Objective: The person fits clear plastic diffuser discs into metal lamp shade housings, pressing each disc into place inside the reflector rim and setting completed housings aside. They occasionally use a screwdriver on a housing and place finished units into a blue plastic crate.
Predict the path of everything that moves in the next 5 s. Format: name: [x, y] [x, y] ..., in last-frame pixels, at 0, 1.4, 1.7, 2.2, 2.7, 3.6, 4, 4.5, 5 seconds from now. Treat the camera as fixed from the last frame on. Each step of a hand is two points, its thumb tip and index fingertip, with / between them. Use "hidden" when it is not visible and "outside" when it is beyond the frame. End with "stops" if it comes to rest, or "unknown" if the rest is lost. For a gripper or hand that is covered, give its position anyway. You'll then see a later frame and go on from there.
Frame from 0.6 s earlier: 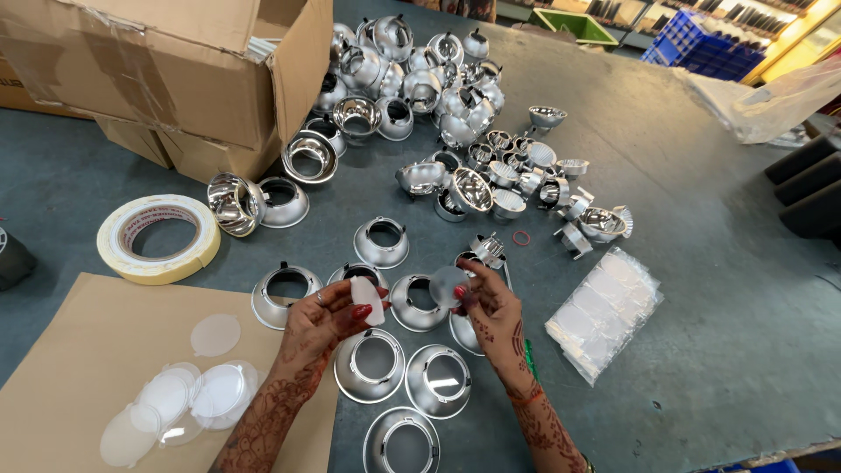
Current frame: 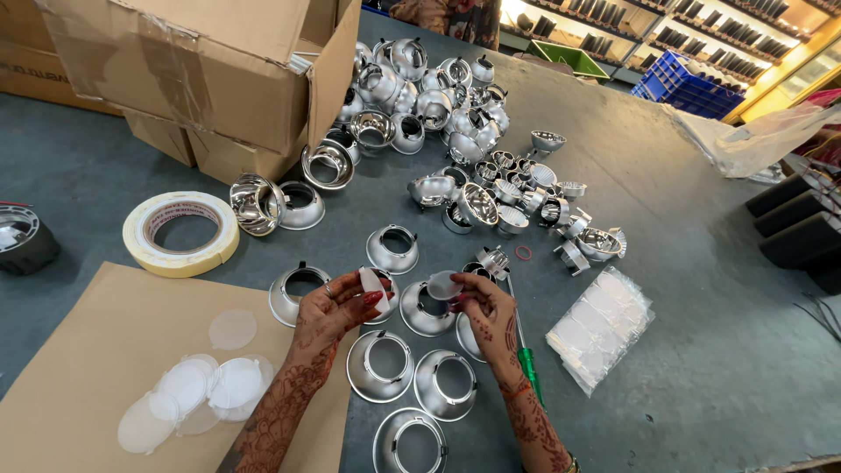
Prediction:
translucent plastic diffuser disc: [444, 285] [443, 296] [446, 297] [440, 293] [435, 296] stops
right hand: [460, 297]/[452, 278] [455, 299]/[452, 282] [459, 303]/[456, 278] [455, 311]/[442, 295] [449, 315]/[438, 303] [445, 314]/[436, 303] [443, 315]/[433, 305] [447, 321]/[435, 308] [462, 317]/[448, 302]

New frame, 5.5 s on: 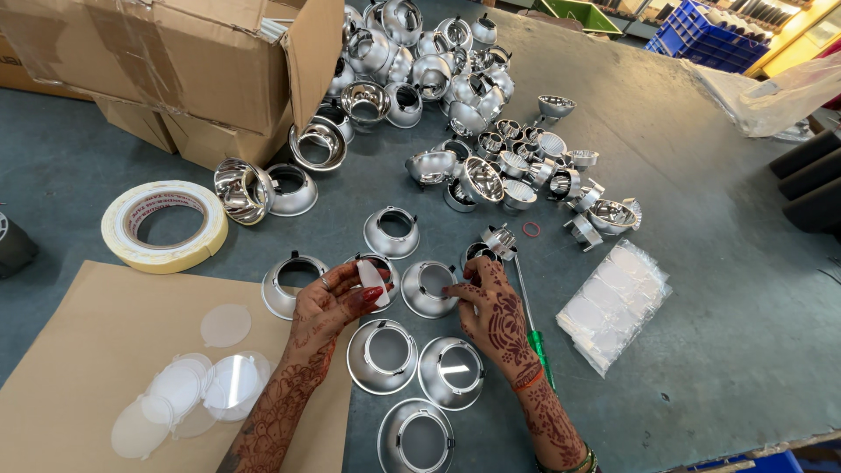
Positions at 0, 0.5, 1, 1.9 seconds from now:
small stack of plastic diffuser discs: [372, 281] [352, 266] [333, 253] [375, 277]
left hand: [372, 295]/[374, 266] [350, 277]/[352, 253] [324, 261]/[333, 240] [374, 294]/[375, 262]
right hand: [464, 301]/[448, 291] [462, 296]/[448, 288] [434, 307]/[434, 287] [406, 319]/[398, 272]

